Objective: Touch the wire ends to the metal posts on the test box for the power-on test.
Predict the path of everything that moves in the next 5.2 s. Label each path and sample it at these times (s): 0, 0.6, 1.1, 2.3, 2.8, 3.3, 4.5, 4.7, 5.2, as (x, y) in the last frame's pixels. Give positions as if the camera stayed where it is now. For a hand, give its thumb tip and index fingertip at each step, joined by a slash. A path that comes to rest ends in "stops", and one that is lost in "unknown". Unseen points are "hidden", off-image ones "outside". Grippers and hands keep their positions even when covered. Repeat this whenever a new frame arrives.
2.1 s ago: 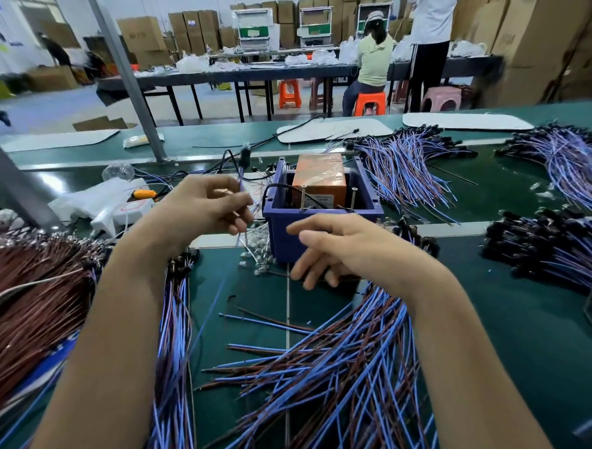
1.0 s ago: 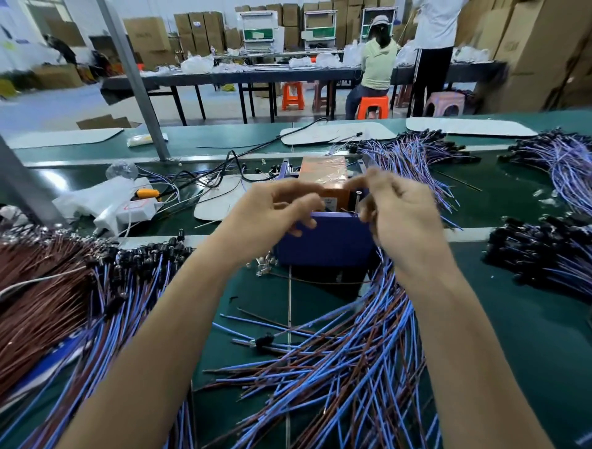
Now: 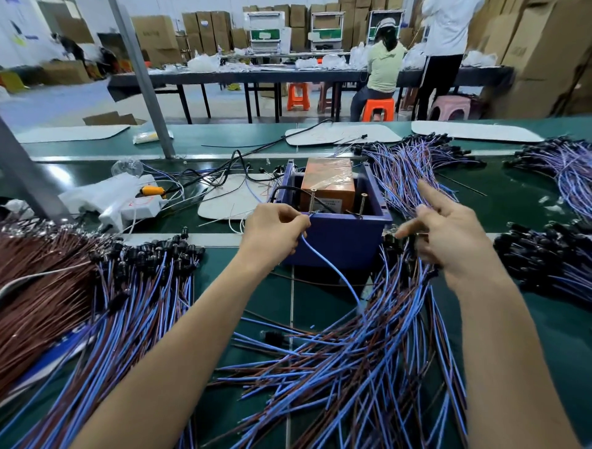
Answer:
blue and brown wire pair with black lamp socket: (354, 296) (350, 306) (348, 307) (355, 265) (382, 189) hidden hidden hidden hidden
blue and brown wire pair with black lamp socket: hidden hidden hidden hidden hidden hidden (375, 249) (379, 265) (330, 212)
left hand: (304, 219)/(309, 228) (297, 216)/(303, 223) (299, 214)/(304, 224) (302, 172)/(322, 166) unknown
right hand: (419, 203)/(422, 176) (389, 220)/(373, 222) (391, 220)/(378, 227) (318, 204)/(310, 225) (394, 211)/(402, 208) (393, 271)/(376, 256) (370, 176)/(350, 159) (424, 174)/(404, 179) (327, 218)/(312, 250)

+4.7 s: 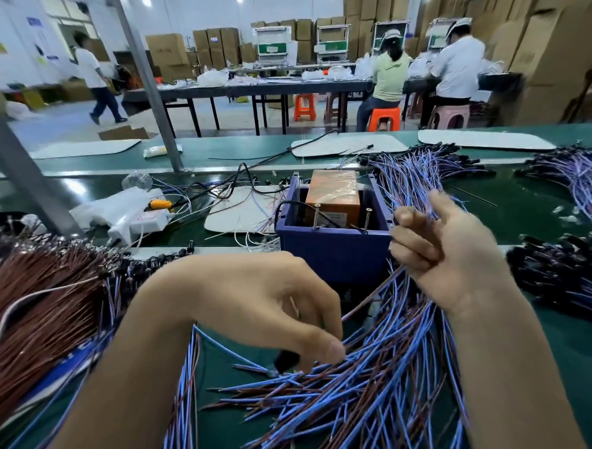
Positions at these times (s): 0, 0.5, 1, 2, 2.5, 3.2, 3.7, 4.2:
blue and brown wire pair with black lamp socket: (384, 285) (333, 229) (390, 275) hidden hidden (393, 289) (357, 317) (357, 314)
left hand: (347, 351)/(337, 351) (315, 192)/(334, 196) (348, 223)/(360, 213) unknown
right hand: (429, 190)/(409, 195) (331, 235)/(315, 268) (349, 229)/(357, 226) unknown

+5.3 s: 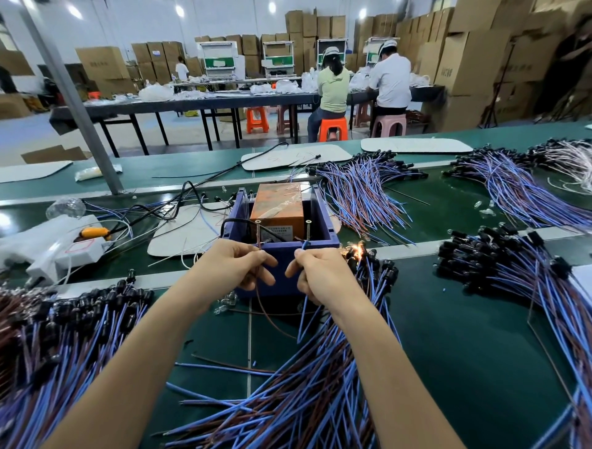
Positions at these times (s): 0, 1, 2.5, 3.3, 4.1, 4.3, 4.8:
blue and brown wire pair with black lamp socket: hidden hidden (351, 267) (333, 316) (337, 310) (338, 309) (315, 313)
left hand: (262, 251)/(276, 264) (151, 304)/(154, 296) (293, 373)/(302, 375) (315, 258)/(324, 276) (288, 238)/(294, 224) (296, 241)/(304, 242) (251, 236)/(266, 240)
right hand: (299, 251)/(288, 277) (257, 279)/(244, 322) (362, 176)/(330, 180) (290, 238)/(283, 243) (290, 251)/(283, 262) (294, 247)/(288, 256) (322, 248)/(308, 257)

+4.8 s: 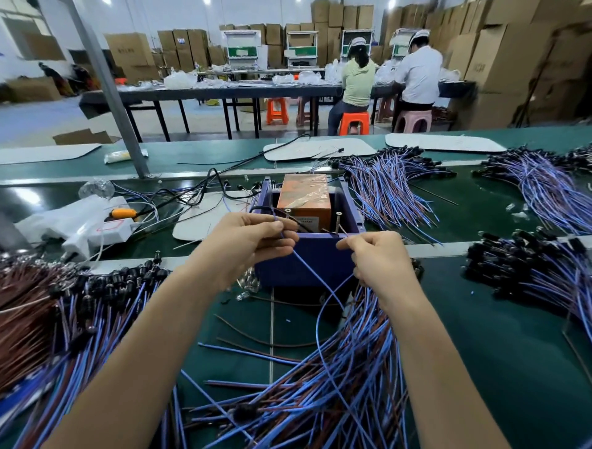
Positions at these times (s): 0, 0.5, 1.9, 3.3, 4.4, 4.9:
blue and brown wire pair with black lamp socket: (340, 305) (330, 314) (331, 314) (332, 315) (346, 303) (323, 175)
left hand: (281, 224)/(296, 229) (275, 227)/(272, 230) (278, 225)/(279, 229) (279, 223)/(282, 226) (302, 215)/(311, 221) unknown
right hand: (350, 241)/(335, 250) (346, 233)/(332, 247) (346, 233)/(335, 248) (346, 233)/(332, 248) (304, 229)/(298, 255) (366, 209)/(364, 212)

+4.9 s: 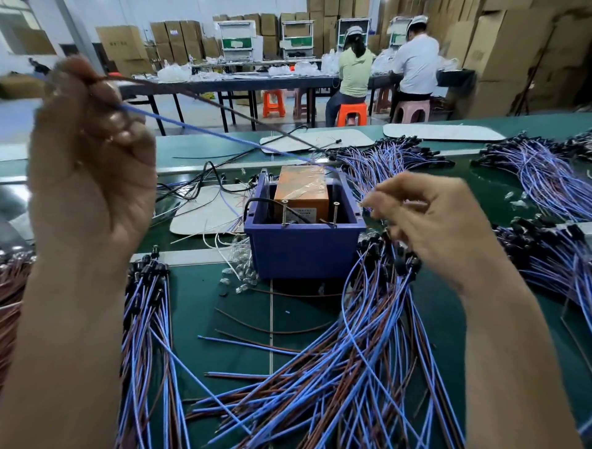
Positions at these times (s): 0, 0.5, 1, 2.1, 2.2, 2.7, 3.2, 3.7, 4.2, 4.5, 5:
blue and brown wire pair with black lamp socket: hidden hidden hidden (219, 278) (221, 286) (323, 200) (354, 175) (305, 230) (319, 206) (346, 193) (335, 271)
right hand: (363, 197)/(362, 201) (412, 251)/(378, 249) (369, 244)/(356, 251) (288, 204)/(253, 243) (279, 200)/(243, 252) (355, 168)/(322, 197) (472, 177)/(441, 175) (304, 232)/(306, 218) (322, 210)/(320, 213) (351, 199)/(354, 201) (336, 298)/(320, 279)

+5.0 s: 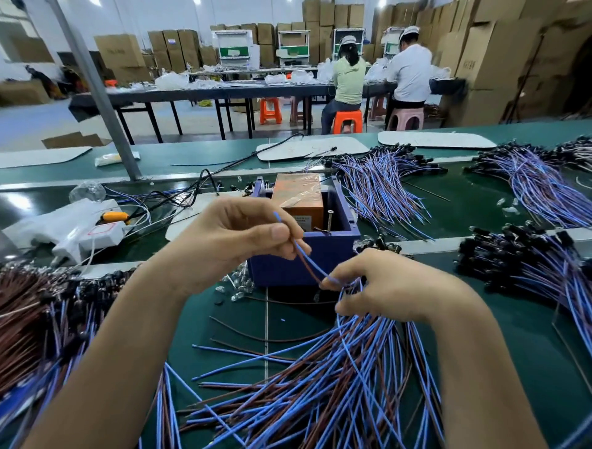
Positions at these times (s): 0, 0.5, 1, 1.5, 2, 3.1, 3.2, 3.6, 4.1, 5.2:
blue and brown wire pair with black lamp socket: (328, 280) (329, 308) (330, 301) (328, 298) (327, 299) (327, 300) (328, 300) (329, 302) hidden hidden
left hand: (292, 230)/(301, 235) (310, 243)/(310, 247) (278, 228)/(291, 233) (273, 237)/(267, 240) (273, 241)/(270, 243) (277, 242)/(274, 246) (277, 243)/(274, 246) (281, 245)/(279, 249) (230, 226)/(236, 240) (231, 243)/(234, 233)
right hand: (330, 305)/(315, 287) (305, 264)/(300, 280) (339, 238)/(325, 250) (331, 241)/(315, 252) (334, 241)/(317, 254) (342, 239)/(326, 251) (342, 240)/(325, 252) (338, 244)/(327, 261) (290, 246)/(296, 306) (257, 245)/(246, 260)

